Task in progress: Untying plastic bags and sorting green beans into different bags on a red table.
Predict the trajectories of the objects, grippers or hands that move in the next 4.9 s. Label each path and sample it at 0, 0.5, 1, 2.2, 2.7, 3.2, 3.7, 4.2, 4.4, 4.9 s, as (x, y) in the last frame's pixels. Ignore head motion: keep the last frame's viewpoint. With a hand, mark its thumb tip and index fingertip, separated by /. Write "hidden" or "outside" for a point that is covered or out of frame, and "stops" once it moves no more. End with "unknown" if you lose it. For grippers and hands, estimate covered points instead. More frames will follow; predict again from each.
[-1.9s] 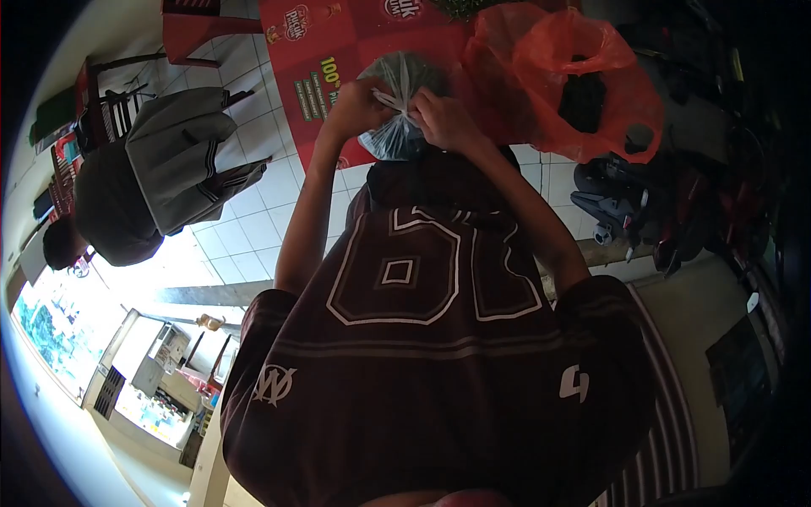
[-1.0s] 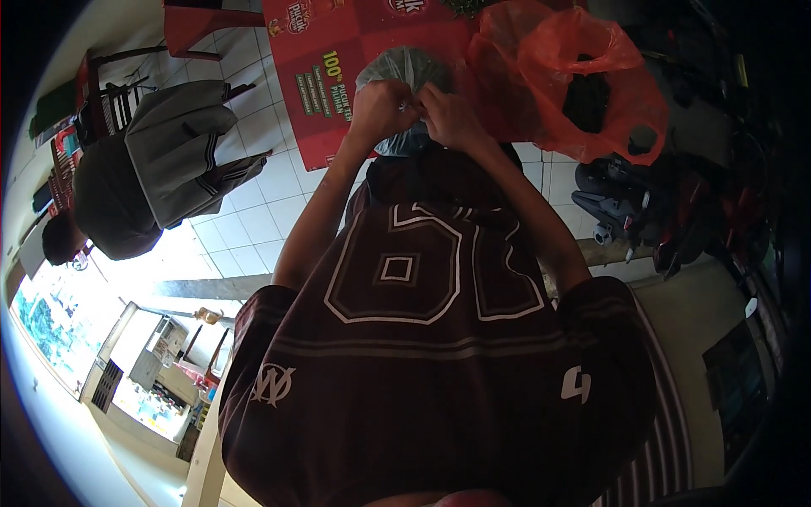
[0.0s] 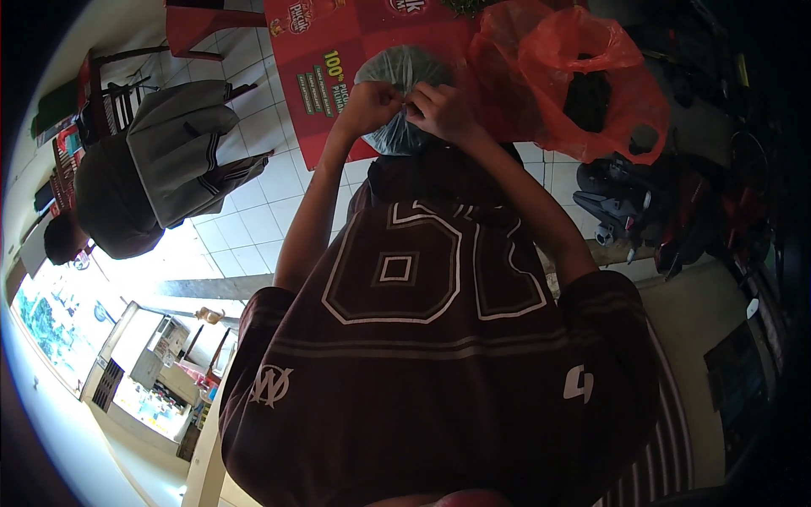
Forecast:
left hand: (399, 104)/(398, 101) (404, 106)/(398, 102) (412, 102)/(407, 98) (399, 102)/(398, 97) (397, 99)/(400, 94) (409, 111)/(406, 107) (414, 111)/(406, 105) (411, 109)/(407, 104) (413, 109)/(408, 104) (418, 112)/(411, 108)

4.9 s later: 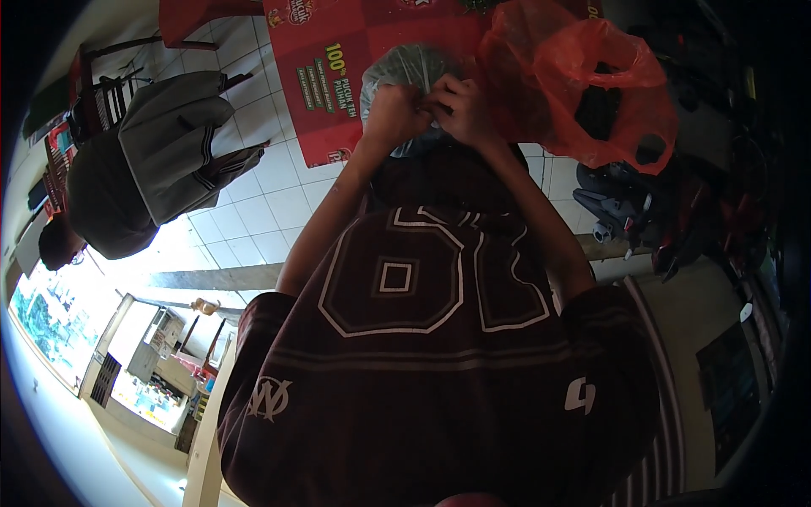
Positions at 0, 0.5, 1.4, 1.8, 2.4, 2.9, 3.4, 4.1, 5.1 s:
left hand: (423, 110)/(416, 106) (421, 110)/(408, 107) (417, 116)/(401, 113) (412, 117)/(401, 114) (397, 118)/(399, 109) (410, 112)/(405, 106) (405, 108)/(403, 103) (411, 124)/(404, 117) (416, 119)/(405, 115)
right hand: (429, 110)/(426, 104) (430, 111)/(424, 105) (428, 122)/(429, 116) (425, 126)/(430, 122) (423, 121)/(428, 114) (421, 114)/(424, 107) (422, 110)/(423, 105) (428, 110)/(415, 108) (420, 115)/(424, 111)

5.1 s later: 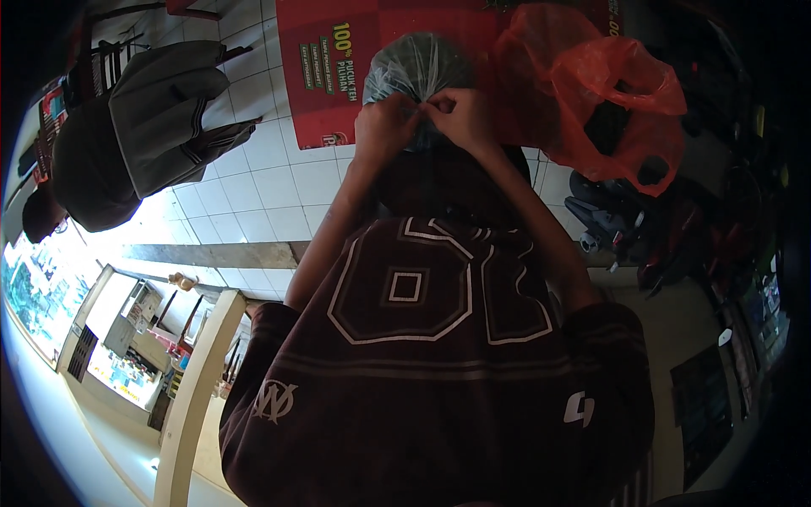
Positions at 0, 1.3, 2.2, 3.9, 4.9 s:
knotted clear plastic bag of green beans: (418, 89) (420, 90) (418, 89) (396, 85) (430, 112)
left hand: (421, 112)/(410, 107) (418, 109)/(419, 101) (423, 106)/(418, 101) (387, 87)/(390, 81) (413, 125)/(419, 113)
right hand: (425, 108)/(430, 104) (431, 111)/(432, 104) (433, 114)/(434, 109) (410, 94)/(412, 77) (453, 133)/(481, 113)

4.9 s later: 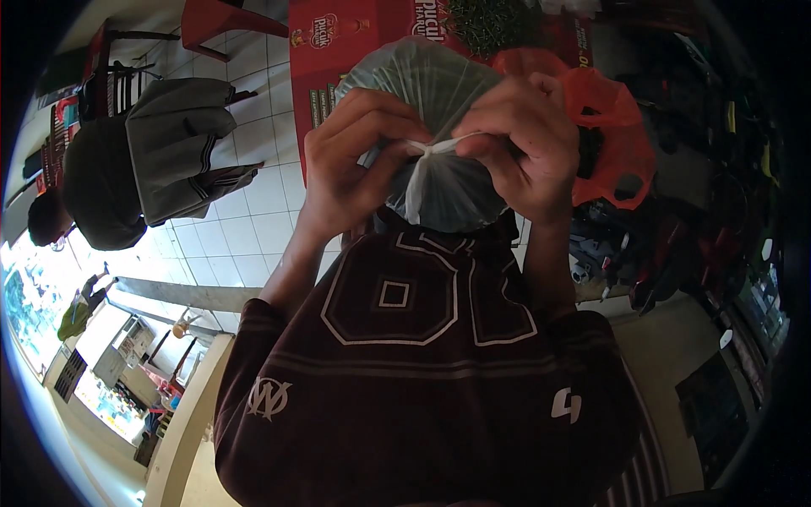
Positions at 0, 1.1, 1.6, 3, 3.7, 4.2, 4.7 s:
left hand: (414, 148)/(420, 136) (410, 142)/(417, 132) (406, 149)/(414, 136) (418, 150)/(417, 142) (425, 151)/(427, 145) (418, 130)/(416, 125) (415, 113)/(411, 109)
right hand: (445, 145)/(465, 131) (435, 151)/(438, 138) (442, 154)/(442, 148) (436, 139)/(440, 138) (445, 137)/(442, 147) (431, 121)/(433, 126) (427, 104)/(429, 106)

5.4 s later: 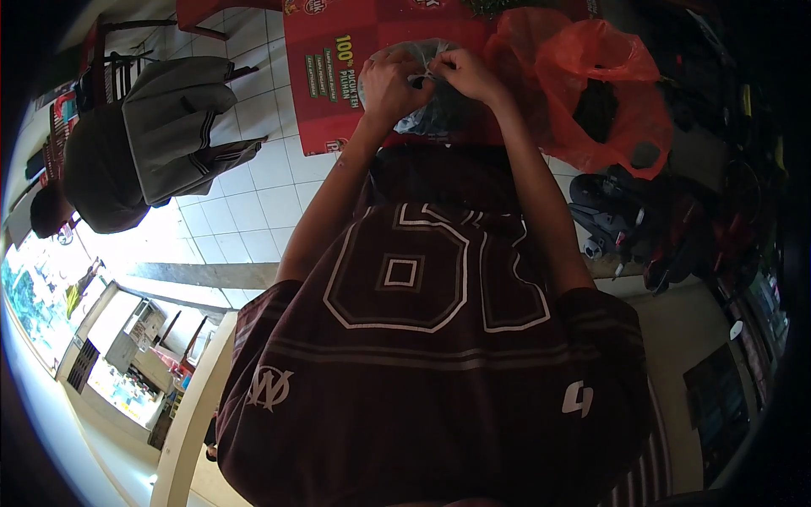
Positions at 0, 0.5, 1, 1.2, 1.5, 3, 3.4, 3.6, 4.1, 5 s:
left hand: (426, 80)/(421, 71) (424, 77)/(418, 73) (428, 76)/(422, 72) (425, 81)/(418, 78) (427, 81)/(421, 73) (426, 88)/(424, 78) (377, 81)/(367, 80) (411, 88)/(402, 81) (418, 85)/(416, 79) (420, 102)/(427, 90)
right hand: (429, 66)/(427, 68) (427, 67)/(425, 66) (429, 69)/(428, 71) (429, 72)/(429, 73) (432, 71)/(430, 73) (435, 85)/(426, 74) (447, 90)/(450, 84) (442, 91)/(447, 84) (443, 92)/(444, 81) (444, 85)/(443, 80)

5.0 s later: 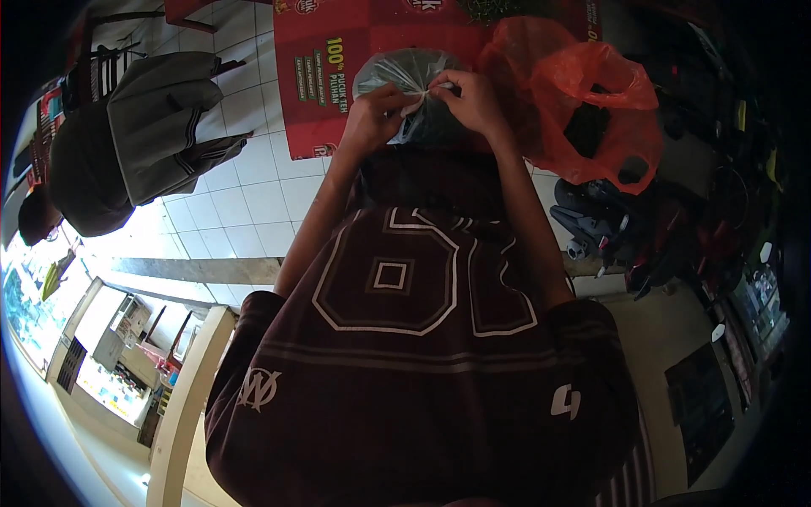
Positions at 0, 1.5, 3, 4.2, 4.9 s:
left hand: (408, 109)/(416, 97) (418, 98)/(411, 96) (414, 96)/(410, 94) (425, 97)/(417, 92) (410, 86)/(415, 67)

